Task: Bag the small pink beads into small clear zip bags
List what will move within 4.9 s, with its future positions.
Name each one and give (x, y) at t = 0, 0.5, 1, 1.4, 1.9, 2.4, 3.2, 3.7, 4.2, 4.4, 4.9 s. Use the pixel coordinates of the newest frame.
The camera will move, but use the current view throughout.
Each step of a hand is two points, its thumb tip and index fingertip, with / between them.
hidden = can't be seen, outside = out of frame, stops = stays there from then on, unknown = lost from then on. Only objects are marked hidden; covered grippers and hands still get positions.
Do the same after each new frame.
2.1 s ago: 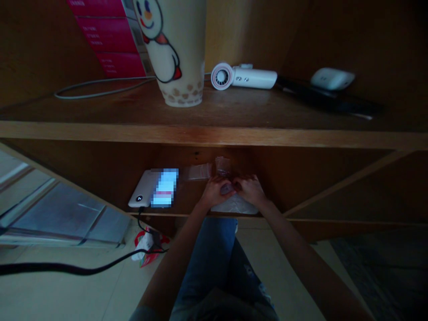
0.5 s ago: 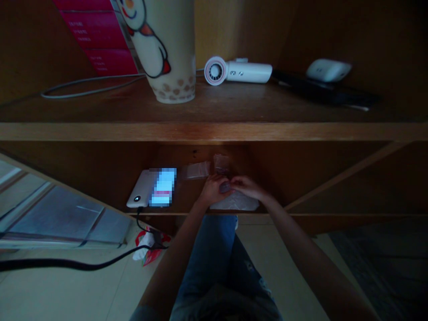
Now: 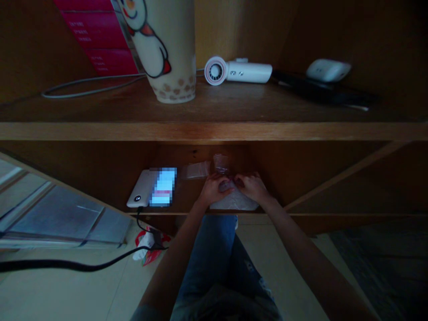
right hand: (237, 183)/(235, 181) (236, 182)/(233, 181) (236, 184)/(234, 181) (235, 185)/(233, 184) (232, 186)/(229, 187) (233, 183)/(230, 184) (232, 186)/(231, 182) (233, 186)/(231, 184) (233, 187)/(231, 186) (233, 188)/(230, 187) (231, 190)/(227, 190)

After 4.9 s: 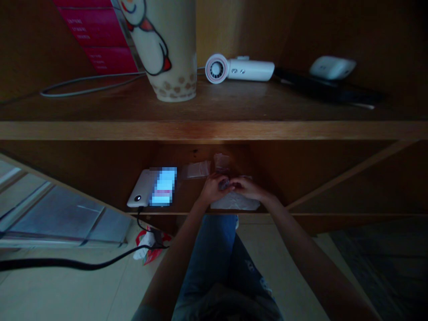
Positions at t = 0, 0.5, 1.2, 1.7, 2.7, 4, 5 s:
small clear zip bag: (224, 185) (222, 180) (219, 178) (222, 179) (222, 179) (225, 182) (224, 174)
left hand: (233, 188)/(231, 181) (232, 186)/(226, 173) (226, 178)/(223, 169) (218, 173)/(220, 171) (221, 178)/(220, 171) (223, 181)/(228, 174) (223, 178)/(219, 167)
right hand: (232, 189)/(228, 190) (233, 182)/(229, 185) (228, 182)/(227, 182) (229, 179)/(229, 176) (229, 181)/(229, 174) (228, 181)/(224, 182) (228, 171)/(228, 173)

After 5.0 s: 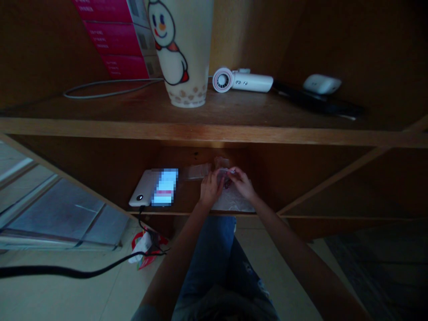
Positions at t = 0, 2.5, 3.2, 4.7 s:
small clear zip bag: (225, 176) (222, 161) stops
small clear zip bag: hidden (202, 171) (202, 169) (218, 178)
left hand: (223, 179)/(220, 169) (204, 178)/(200, 166) (208, 178)/(204, 159) (225, 185)/(220, 169)
right hand: (228, 173)/(228, 175) (225, 157)/(227, 153) (226, 159)/(223, 159) (225, 177)/(224, 180)

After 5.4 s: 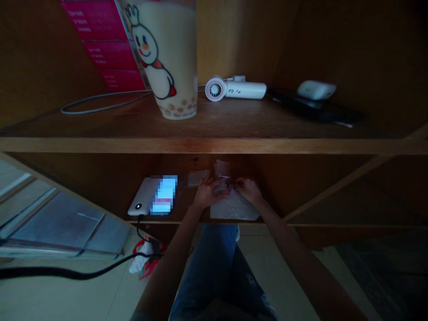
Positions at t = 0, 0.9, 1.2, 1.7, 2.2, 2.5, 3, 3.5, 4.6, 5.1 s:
right hand: (237, 183)/(234, 184) (229, 186)/(227, 188) (234, 183)/(231, 184) (234, 184)/(231, 184) (234, 184)/(233, 186) (233, 183)/(231, 185) (227, 190)/(226, 192) (236, 187)/(234, 188) (231, 189)/(229, 189) (231, 189)/(229, 187)

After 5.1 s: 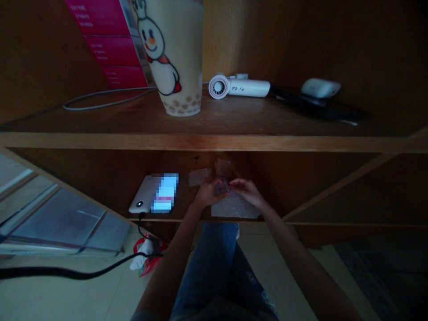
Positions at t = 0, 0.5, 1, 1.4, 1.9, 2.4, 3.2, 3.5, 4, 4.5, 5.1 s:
left hand: (228, 193)/(223, 187) (220, 184)/(223, 187) stops
right hand: (232, 188)/(230, 186) (242, 190)/(241, 191) (242, 190)/(240, 191) (241, 190)/(239, 191) (234, 191)/(231, 191) (233, 189)/(230, 190) (243, 188)/(241, 189) (243, 189)/(241, 189) (233, 191)/(230, 191) (239, 186)/(236, 184) (237, 187)/(235, 186)

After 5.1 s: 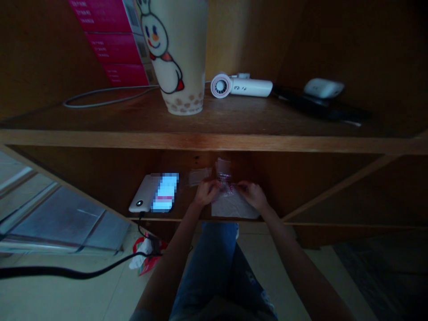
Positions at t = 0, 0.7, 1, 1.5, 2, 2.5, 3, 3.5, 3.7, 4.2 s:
left hand: (218, 184)/(220, 187) (218, 182)/(220, 186) (216, 181)/(219, 183) (216, 183)/(220, 179) (216, 180)/(216, 179) (215, 177)/(216, 178) (216, 179)/(218, 180) (219, 183)/(221, 184) stops
right hand: (237, 187)/(235, 186) (231, 189)/(227, 189) (230, 190)/(226, 186) (232, 180)/(230, 175) (230, 181)/(230, 178) (227, 183)/(227, 178) stops

